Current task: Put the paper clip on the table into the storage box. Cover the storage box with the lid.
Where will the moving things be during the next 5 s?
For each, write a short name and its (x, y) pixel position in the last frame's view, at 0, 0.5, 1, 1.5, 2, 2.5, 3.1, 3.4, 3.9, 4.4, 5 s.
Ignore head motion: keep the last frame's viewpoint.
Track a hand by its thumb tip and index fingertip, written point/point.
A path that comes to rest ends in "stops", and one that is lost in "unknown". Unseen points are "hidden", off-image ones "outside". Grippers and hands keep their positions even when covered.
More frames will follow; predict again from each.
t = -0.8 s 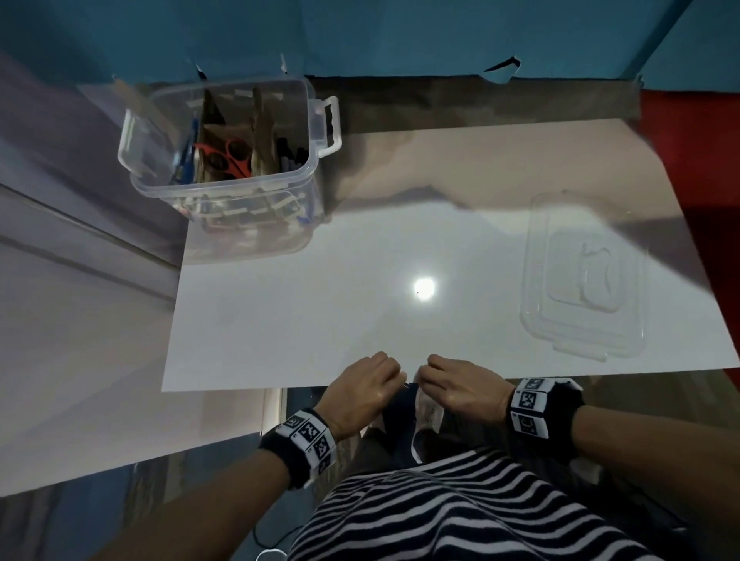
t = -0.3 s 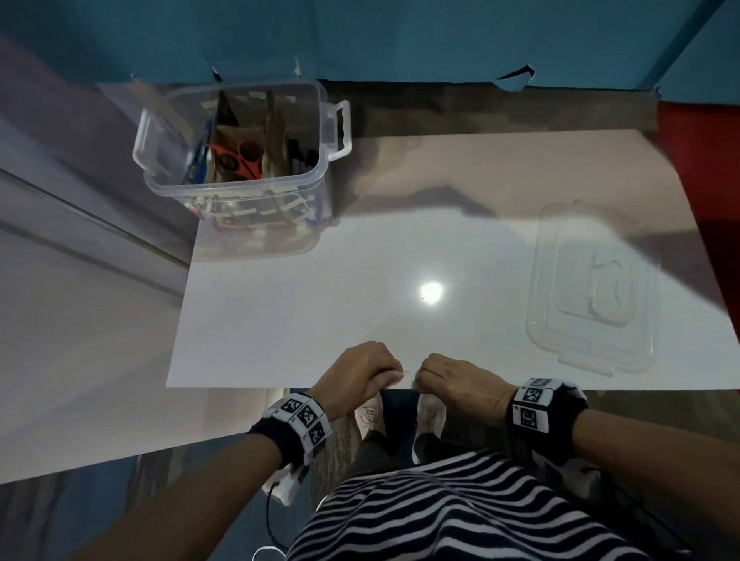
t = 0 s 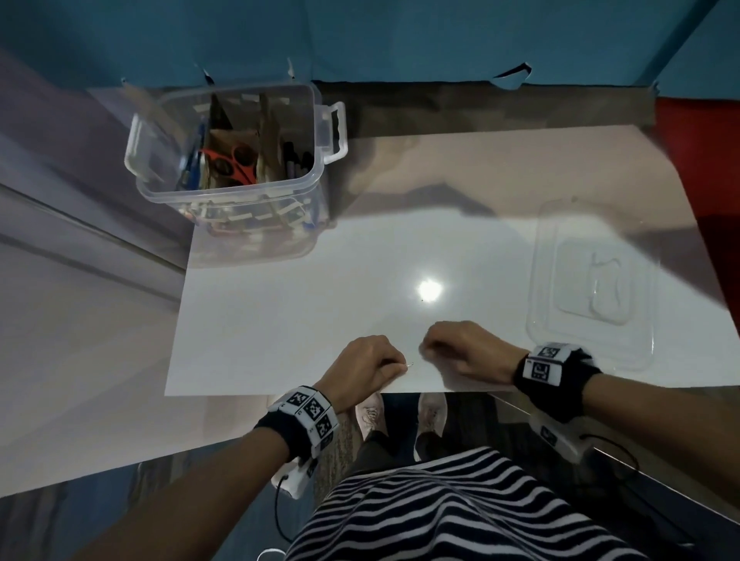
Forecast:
small white paper clip: (408, 367) (416, 340) (395, 321) (372, 298) (346, 273) hidden hidden hidden hidden hidden hidden
small metal paper clip: hidden (437, 334) (416, 316) (393, 296) (367, 273) hidden hidden hidden hidden hidden hidden
clear plastic lid with handle: (593, 283) (593, 283) (593, 283) (593, 283) (593, 283) (593, 283) (593, 283) (593, 283) (593, 283) (409, 166) (217, 114)
left hand: (405, 365)/(404, 369) (409, 342)/(406, 356) (415, 341)/(415, 353) (408, 378)/(413, 377) (345, 279)/(343, 274) (214, 98)/(216, 108) (453, 169)/(463, 168) (534, 302)/(521, 270) (537, 329)/(505, 291) (265, 95)/(333, 156) (118, 123)/(139, 107)
right hand: (435, 354)/(426, 350) (450, 337)/(443, 339) (429, 366)/(439, 358) (451, 407)/(440, 402) (377, 280)/(373, 283) (240, 91)/(242, 98) (519, 172)/(522, 194) (611, 298)/(631, 304) (596, 320)/(625, 330) (504, 174)/(500, 167) (306, 103)/(310, 114)

